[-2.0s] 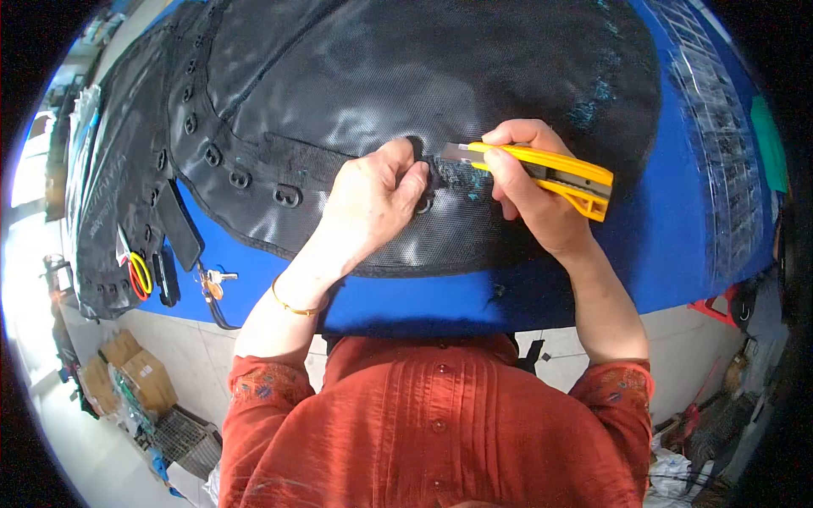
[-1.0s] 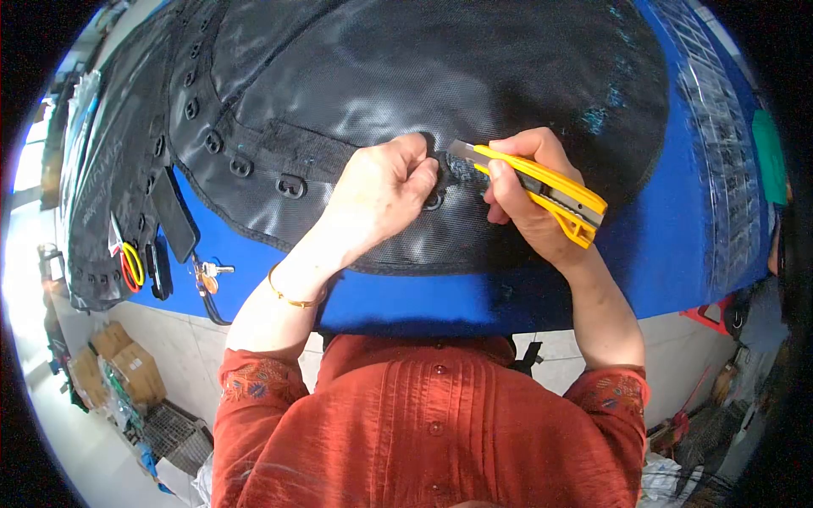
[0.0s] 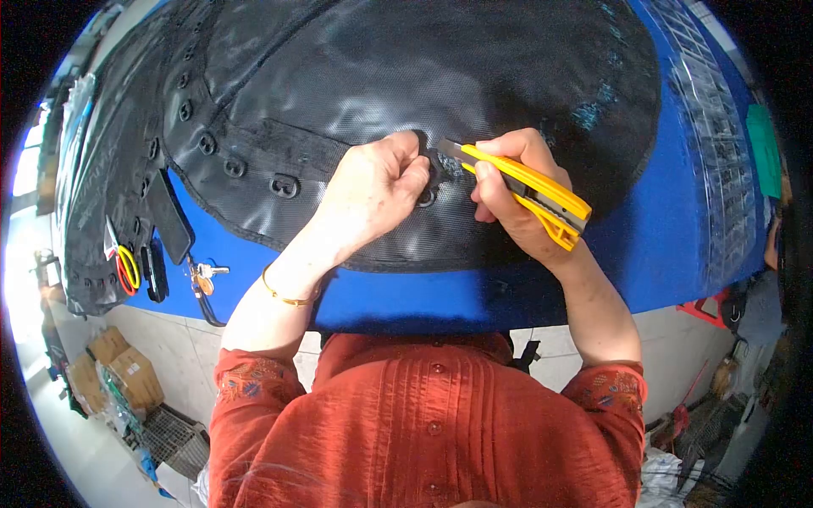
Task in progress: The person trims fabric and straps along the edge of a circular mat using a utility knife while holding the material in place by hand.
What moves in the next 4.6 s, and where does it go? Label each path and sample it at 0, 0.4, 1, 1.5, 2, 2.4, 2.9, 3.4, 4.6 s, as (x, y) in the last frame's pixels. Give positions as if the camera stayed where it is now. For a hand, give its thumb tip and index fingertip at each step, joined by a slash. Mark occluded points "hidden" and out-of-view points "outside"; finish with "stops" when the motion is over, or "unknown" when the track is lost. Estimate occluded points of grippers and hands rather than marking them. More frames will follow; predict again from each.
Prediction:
yellow utility knife: (522, 183) (522, 183) (530, 189) (521, 186) (523, 189) (522, 190) (520, 193) (524, 187) (538, 191)
right hand: (477, 169)/(485, 153) (479, 168)/(487, 153) (484, 172)/(492, 156) (477, 172)/(482, 156) (477, 172)/(484, 154) (476, 173)/(484, 155) (474, 176)/(482, 157) (480, 171)/(487, 157) (494, 184)/(505, 172)

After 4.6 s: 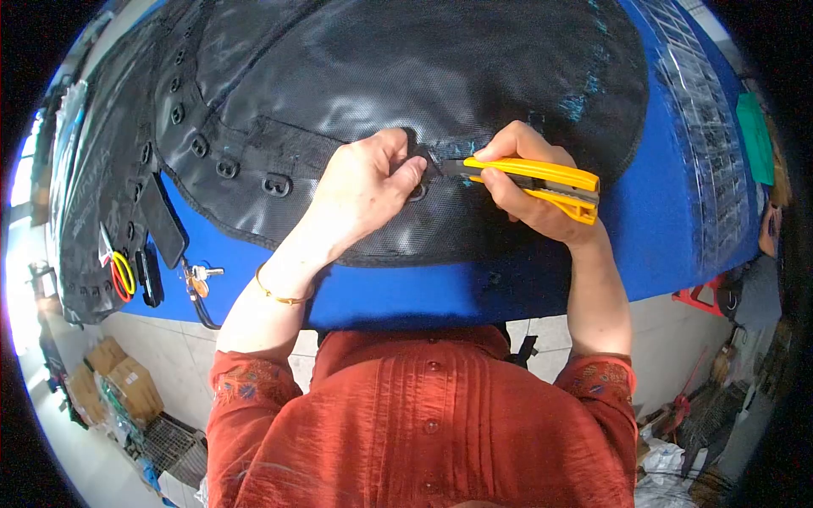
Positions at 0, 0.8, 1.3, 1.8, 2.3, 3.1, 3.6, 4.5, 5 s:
yellow utility knife: (528, 180) (515, 169) (509, 184) (515, 177) (506, 176) (513, 179) (520, 183) (517, 167) (507, 175)
right hand: (484, 175)/(495, 163) (469, 156)/(474, 140) (460, 166)/(469, 151) (466, 158)/(476, 144) (460, 161)/(469, 144) (467, 168)/(475, 154) (474, 173)/(482, 159) (471, 154)/(480, 140) (460, 163)/(470, 146)

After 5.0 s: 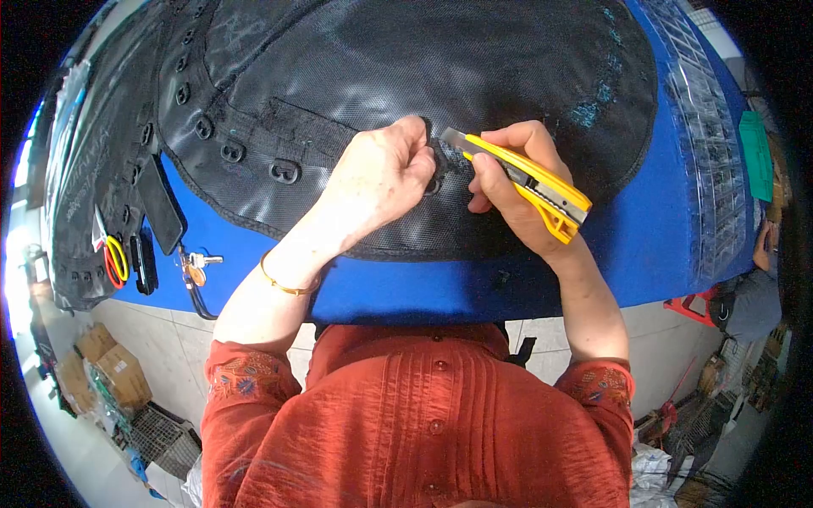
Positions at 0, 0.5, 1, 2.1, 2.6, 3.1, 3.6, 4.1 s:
yellow utility knife: (523, 175) (522, 182) (526, 184) (545, 184) (528, 177) (526, 176) (534, 182) (545, 183)
right hand: (478, 160)/(487, 144) (476, 166)/(488, 150) (482, 170)/(488, 155) (506, 178)/(509, 165) (485, 162)/(489, 149) (484, 167)/(489, 153) (493, 170)/(496, 158) (507, 178)/(510, 167)

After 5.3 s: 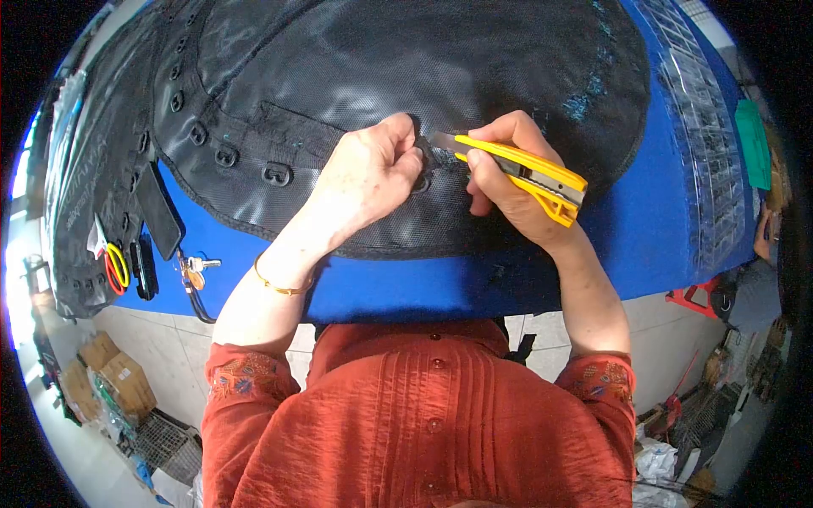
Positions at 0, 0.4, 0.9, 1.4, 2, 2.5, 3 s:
yellow utility knife: (516, 169) (515, 170) (518, 171) (523, 171) (562, 133) (561, 125) (617, 120)
small black strap piece: (423, 147) (422, 148) (423, 148) (422, 147) (411, 137) (372, 126) (500, 90)
left hand: (415, 152)/(403, 155) (414, 151)/(402, 154) (415, 153)/(403, 156) (415, 152)/(400, 155) (418, 158)/(392, 166) (391, 136)/(365, 132) (504, 92)/(506, 82)
right hand: (469, 157)/(476, 144) (469, 156)/(476, 144) (472, 157)/(478, 148) (480, 161)/(484, 151) (531, 122)/(527, 110) (534, 108)/(532, 100) (608, 94)/(601, 86)

